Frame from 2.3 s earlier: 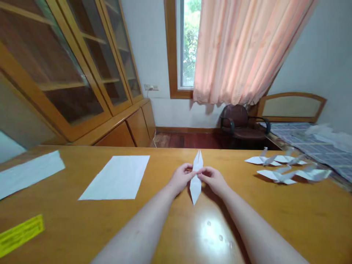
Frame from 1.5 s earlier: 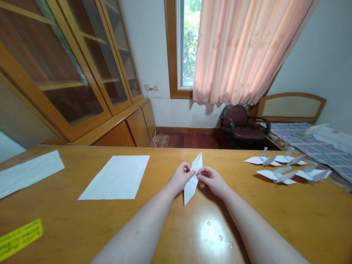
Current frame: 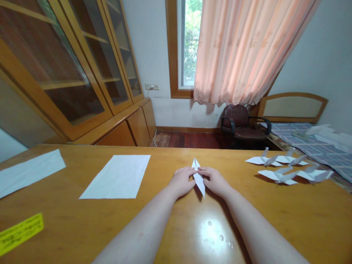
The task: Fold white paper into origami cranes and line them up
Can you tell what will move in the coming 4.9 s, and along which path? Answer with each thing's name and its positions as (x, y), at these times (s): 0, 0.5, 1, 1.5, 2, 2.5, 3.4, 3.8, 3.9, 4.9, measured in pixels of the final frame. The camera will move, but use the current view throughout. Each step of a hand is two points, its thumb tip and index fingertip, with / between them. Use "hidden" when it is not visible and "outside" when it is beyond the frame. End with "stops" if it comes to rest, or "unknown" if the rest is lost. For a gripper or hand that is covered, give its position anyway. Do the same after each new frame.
partly folded white paper crane: (198, 178) (197, 169) (197, 169) (197, 170) (198, 180) (197, 181) (197, 184) stops
left hand: (197, 180)/(200, 172) (196, 175)/(200, 172) (194, 170)/(197, 170) (194, 170)/(197, 171) unknown
right hand: (203, 179)/(195, 172) (202, 179)/(194, 174) (201, 174)/(195, 174) stops

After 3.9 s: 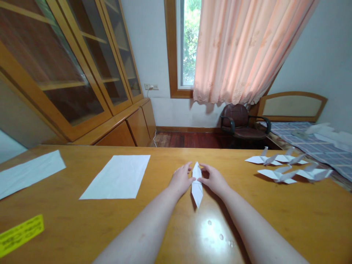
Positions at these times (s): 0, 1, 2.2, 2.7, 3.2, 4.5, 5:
partly folded white paper crane: (197, 184) (197, 185) (197, 189) (200, 187) (200, 183) (196, 174) (195, 176)
left hand: (194, 179)/(193, 164) (194, 179)/(194, 167) (194, 179)/(197, 163) (193, 173)/(194, 161) (194, 171)/(192, 159) (197, 172)/(199, 168) (195, 172)/(197, 170)
right hand: (199, 179)/(199, 166) (198, 179)/(196, 169) (200, 178)/(198, 166) (199, 176)/(197, 167) (199, 176)/(201, 182) (200, 177)/(196, 170) (201, 174)/(196, 172)

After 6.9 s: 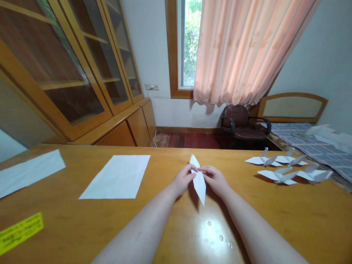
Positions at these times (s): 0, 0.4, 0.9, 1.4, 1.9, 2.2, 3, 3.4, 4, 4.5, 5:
partly folded white paper crane: (199, 179) (199, 177) (200, 175) (196, 166) (195, 164) (195, 166) (196, 173) (196, 177) stops
left hand: (194, 175)/(197, 173) (197, 181)/(200, 171) (199, 179)/(200, 170) (197, 172)/(198, 171) (196, 170)/(198, 171) (197, 171)/(196, 162) (195, 168)/(197, 169) (197, 172)/(197, 172) (198, 174)/(195, 177) (198, 174)/(196, 175) (197, 170)/(196, 171)
right hand: (201, 175)/(197, 171) (202, 174)/(198, 169) (201, 173)/(199, 169) (201, 174)/(199, 172) (201, 173)/(199, 172) (201, 173)/(202, 172) (199, 176)/(199, 178) (197, 180)/(200, 182) (196, 186)/(198, 187) stops

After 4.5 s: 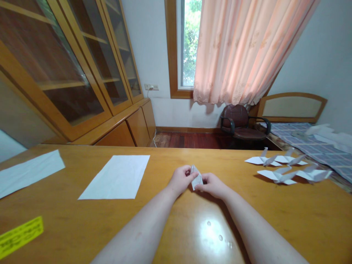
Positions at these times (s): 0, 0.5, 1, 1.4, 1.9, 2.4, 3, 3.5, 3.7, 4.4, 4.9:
partly folded white paper crane: (196, 179) (196, 177) (196, 176) (195, 177) (196, 179) (198, 174) (197, 174) (197, 175) (197, 175) (198, 172) (199, 170)
right hand: (197, 189)/(197, 190) (196, 188)/(197, 189) (195, 188)/(198, 191) (197, 178)/(203, 188) (196, 182)/(201, 189) (198, 175)/(200, 183) (197, 177)/(197, 184) (196, 178)/(197, 184) (196, 178)/(197, 184) (198, 175)/(197, 180) (198, 176)/(196, 178)

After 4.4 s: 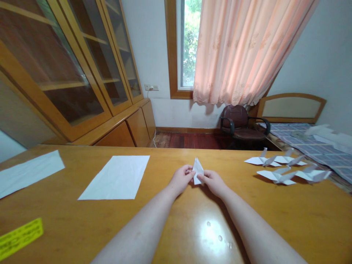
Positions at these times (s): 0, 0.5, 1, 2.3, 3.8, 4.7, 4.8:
left hand: (197, 172)/(197, 172) (197, 173)/(196, 174) (195, 172)/(192, 167) (198, 177)/(197, 173) (195, 173)/(194, 161) (196, 174)/(197, 167) (196, 173)/(197, 170)
right hand: (197, 176)/(197, 181) (198, 176)/(196, 178) (198, 174)/(197, 176) (199, 174)/(202, 172) (199, 175)/(198, 178) stops

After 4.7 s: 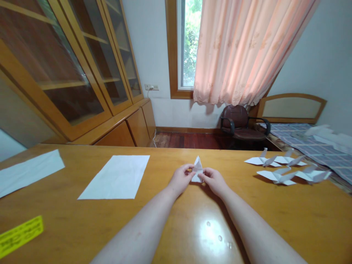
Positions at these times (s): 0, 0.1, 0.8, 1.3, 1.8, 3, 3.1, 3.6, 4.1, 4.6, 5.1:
left hand: (196, 174)/(197, 167) (196, 173)/(197, 170) (192, 176)/(200, 173) (197, 174)/(200, 173) (197, 174)/(200, 172) (197, 174)/(199, 172) (197, 174)/(199, 172) (193, 174)/(197, 172) (193, 174)/(196, 175) stops
right hand: (198, 174)/(199, 177) (199, 174)/(199, 176) (201, 174)/(199, 175) (199, 173)/(199, 176) (199, 172)/(200, 176) (199, 176)/(198, 176) (199, 175)/(198, 175) (202, 171)/(200, 163) (202, 171)/(199, 172) (200, 174)/(199, 171) (200, 174)/(201, 174)

